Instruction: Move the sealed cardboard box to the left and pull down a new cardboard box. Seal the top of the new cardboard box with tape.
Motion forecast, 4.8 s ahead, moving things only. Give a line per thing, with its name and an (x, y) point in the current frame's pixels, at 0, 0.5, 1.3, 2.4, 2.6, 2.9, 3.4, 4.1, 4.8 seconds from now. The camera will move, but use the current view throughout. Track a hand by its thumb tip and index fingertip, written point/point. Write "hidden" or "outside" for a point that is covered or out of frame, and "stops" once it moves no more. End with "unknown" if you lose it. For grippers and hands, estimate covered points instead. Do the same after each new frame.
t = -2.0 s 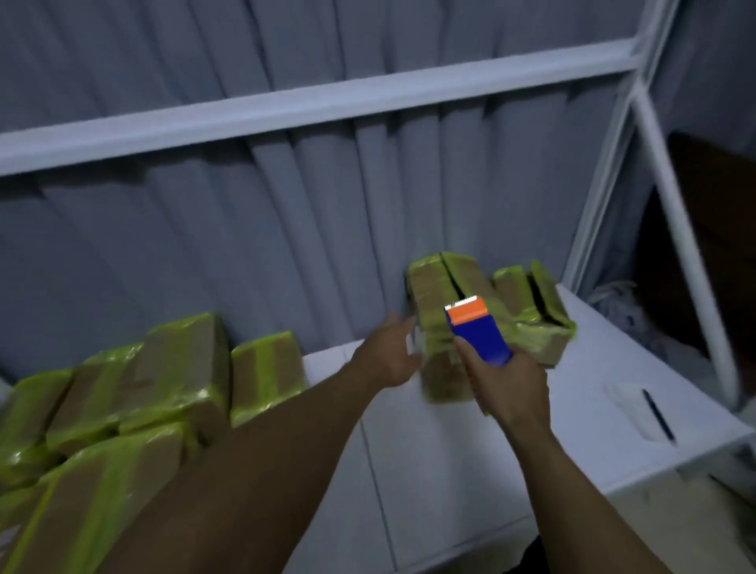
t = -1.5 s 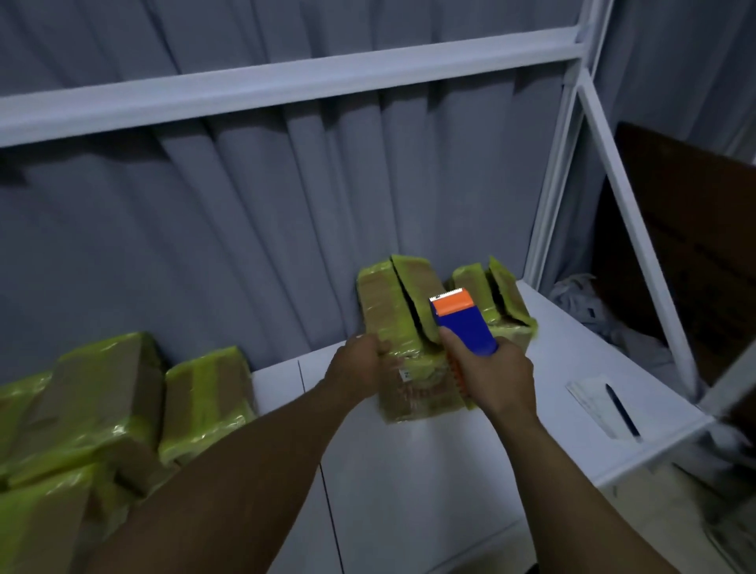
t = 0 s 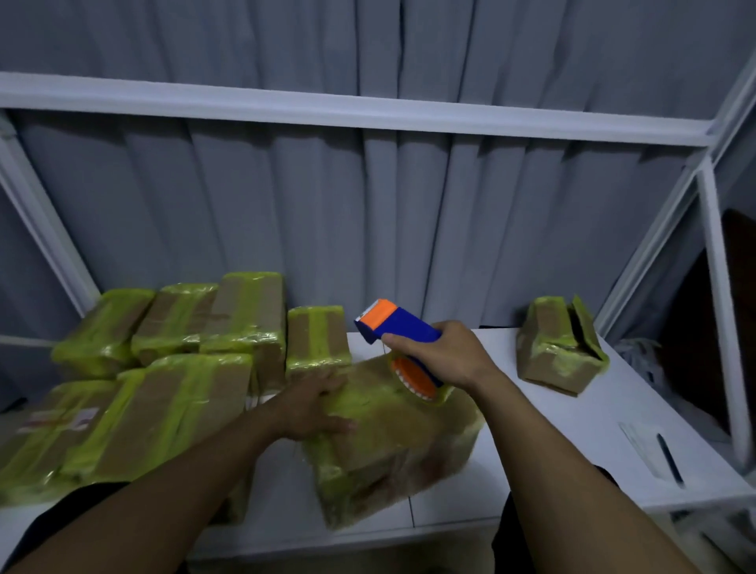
blue and orange tape dispenser: (405, 335) (400, 368) (388, 371) (389, 369) (391, 372) (389, 368) (367, 374) (347, 382) (380, 387)
long cardboard box with yellow tape: (392, 436) (394, 452) (384, 439) (379, 434) stops
left hand: (362, 430)/(348, 372) (363, 456)/(354, 406) (336, 404)/(342, 397) (343, 369)/(349, 371) (345, 360)/(351, 365) (342, 367)/(342, 367) (311, 379)/(309, 379) (214, 412)/(211, 410) (270, 424)/(269, 430)
right hand: (390, 334)/(412, 340) (384, 367)/(409, 371) (382, 351)/(406, 382) (385, 350)/(401, 382) (385, 352)/(400, 384) (384, 350)/(402, 383) (356, 354)/(391, 377) (324, 371)/(366, 382) (355, 381)/(397, 382)

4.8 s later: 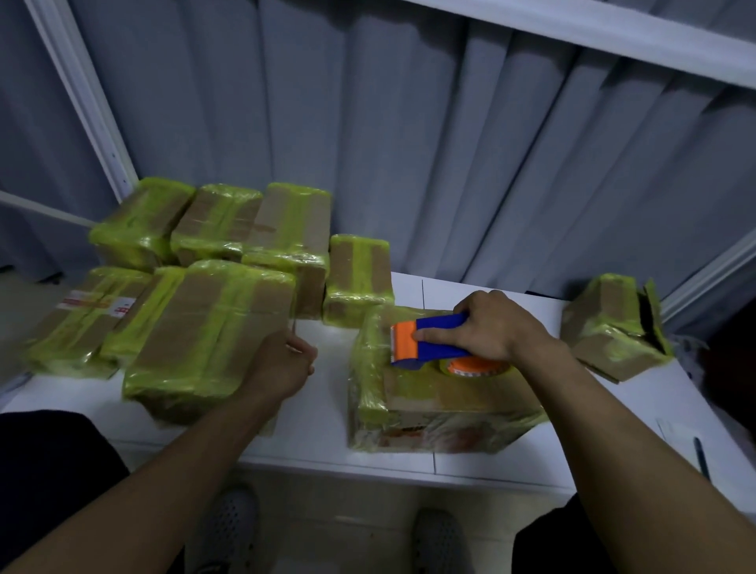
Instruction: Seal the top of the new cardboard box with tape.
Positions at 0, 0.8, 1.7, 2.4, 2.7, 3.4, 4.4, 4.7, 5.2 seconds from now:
blue and orange tape dispenser: (442, 338) (443, 342) (442, 334) (480, 345) (448, 344) (438, 345) (471, 355) (451, 347) (457, 346)
long cardboard box with yellow tape: (443, 388) (443, 388) (452, 386) (448, 385) (429, 385) (423, 387) (424, 385) (404, 374) (401, 373)
left hand: (313, 351)/(313, 357) (368, 368)/(355, 372) (371, 359)/(382, 315) (371, 353)/(364, 329) (348, 350)/(355, 306) (404, 375)/(383, 324) (401, 376)/(383, 335) (390, 364)/(369, 324) (417, 386)/(398, 328)
right hand: (418, 327)/(460, 337) (421, 330)/(460, 337) (446, 318)/(468, 335) (477, 325)/(507, 351) (443, 327)/(473, 350) (442, 317)/(462, 342) (484, 341)/(488, 353) (458, 330)/(467, 348) (469, 331)/(476, 347)

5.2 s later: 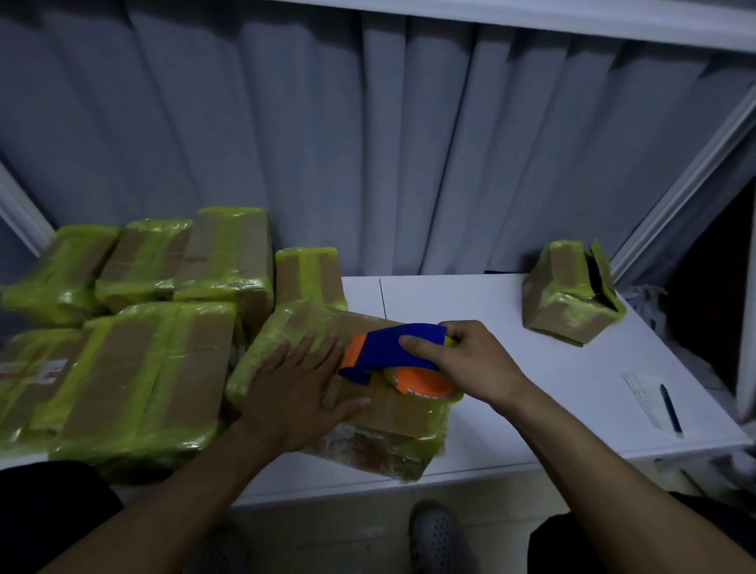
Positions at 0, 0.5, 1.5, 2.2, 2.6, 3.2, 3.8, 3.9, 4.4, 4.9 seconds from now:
blue and orange tape dispenser: (396, 352) (422, 359) (448, 362) (453, 372) (464, 370) (483, 379) (510, 389) (525, 394) (524, 407) (529, 421)
long cardboard box with yellow tape: (343, 391) (345, 393) (349, 391) (349, 394) (352, 394) (350, 394) (356, 393) stops
left hand: (364, 399)/(343, 341) (366, 399)/(346, 343) (384, 409)/(363, 352) (413, 421)/(391, 358) (410, 418)/(393, 357) (409, 416)/(385, 356) (444, 430)/(420, 365) (443, 431)/(420, 365) (459, 430)/(446, 363) (451, 429)/(451, 367)
right hand: (403, 335)/(416, 348) (429, 341)/(440, 355) (456, 343)/(474, 361) (457, 352)/(474, 367) (465, 349)/(482, 362) (488, 362)/(501, 372) (522, 370)/(530, 385) (540, 376)/(545, 393) (535, 398)/(540, 415) (519, 407)/(535, 432)

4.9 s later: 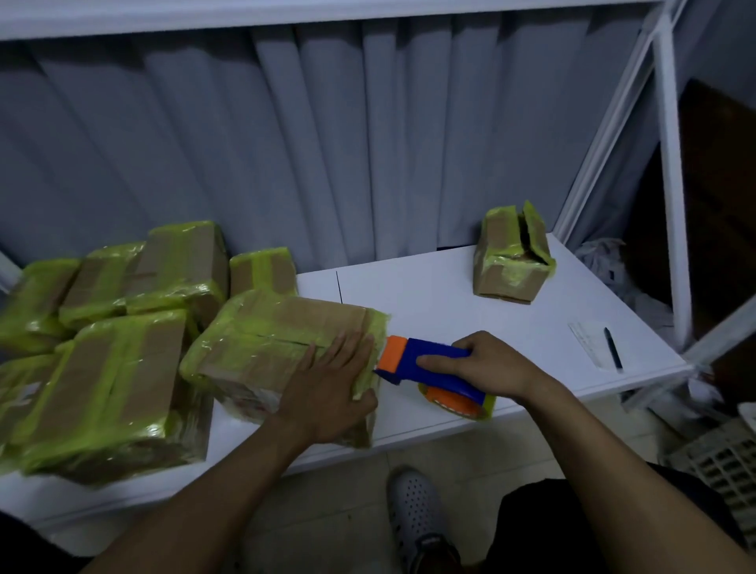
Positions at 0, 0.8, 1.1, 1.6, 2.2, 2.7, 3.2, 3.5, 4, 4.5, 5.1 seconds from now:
blue and orange tape dispenser: (432, 367) (475, 397) (449, 395) (422, 380) (428, 371) (417, 299) (378, 307) (415, 303) (408, 306) (402, 328) (386, 328)
long cardboard box with yellow tape: (285, 363) (295, 357) (294, 355) (297, 354) (293, 354) (289, 354) (403, 352) (438, 350) (361, 311) (348, 307) (348, 307)
left hand: (373, 387)/(368, 332) (380, 387)/(376, 333) (391, 362)/(378, 334) (366, 346)/(372, 336) (376, 356)/(381, 335) (278, 397)/(281, 340) (358, 397)/(368, 322) (381, 400)/(401, 338) (370, 359)/(368, 332) (327, 308)/(335, 315) (332, 315)/(344, 316)
right hand: (418, 355)/(444, 377) (466, 387)/(486, 407) (436, 384)/(459, 403) (407, 369)/(432, 384) (414, 368)/(449, 368) (412, 299)/(439, 322) (375, 302)/(403, 329) (414, 300)/(438, 328) (413, 305)/(438, 329) (391, 335)/(422, 344) (387, 340)/(406, 339)

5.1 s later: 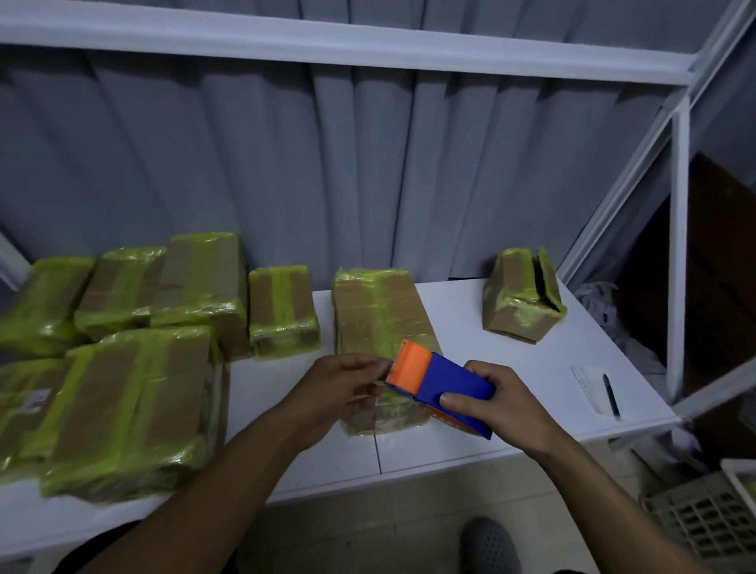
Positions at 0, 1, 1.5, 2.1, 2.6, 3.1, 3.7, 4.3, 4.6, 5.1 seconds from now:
blue and orange tape dispenser: (437, 382) (436, 394) (408, 394) (407, 392) (410, 393) (411, 391) (443, 401) (431, 403) (434, 403) (449, 412)
left hand: (384, 364)/(395, 364) (324, 363)/(322, 373) (320, 381)/(315, 382) (339, 377)/(312, 367) (356, 382)/(350, 356) (362, 391)/(368, 367) (351, 393)/(358, 375) (376, 406)/(383, 385) (371, 426)/(385, 398) (357, 401)/(373, 392)
right hand: (444, 399)/(451, 391) (434, 407)/(460, 399) (395, 388)/(425, 385) (395, 390)/(425, 381) (396, 391)/(427, 383) (398, 392)/(429, 386) (430, 399)/(473, 403) (419, 403)/(454, 390) (421, 405)/(455, 393) (436, 413)/(481, 416)

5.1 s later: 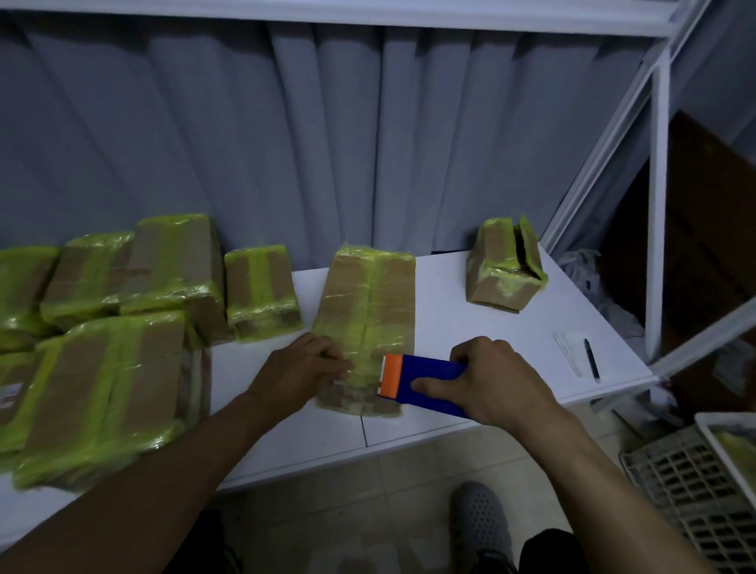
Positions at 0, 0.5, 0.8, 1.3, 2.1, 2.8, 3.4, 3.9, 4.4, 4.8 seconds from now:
blue and orange tape dispenser: (424, 382) (414, 383) (411, 380) (404, 389) (409, 387) (416, 393) (420, 395) (448, 401) (413, 397) (389, 399)
long cardboard box with yellow tape: (366, 329) (363, 327) (360, 326) (363, 330) (350, 326) (357, 330) (354, 328) (359, 327) (356, 325) (353, 322)
left hand: (336, 378)/(352, 368) (334, 373)/(353, 354) (362, 377)/(362, 373) (345, 370)/(345, 371) (358, 409)/(365, 378) (338, 380)/(346, 373) (341, 391)/(348, 373) (343, 387)/(350, 368) (355, 381)/(351, 366) (354, 372)/(350, 367)
right hand: (411, 384)/(457, 385) (401, 382)/(438, 377) (403, 382)/(440, 381) (385, 395)/(429, 381) (392, 395)/(431, 375) (398, 398)/(442, 390) (402, 398)/(442, 386) (430, 405)/(472, 404) (393, 402)/(435, 392) (372, 398)/(409, 393)

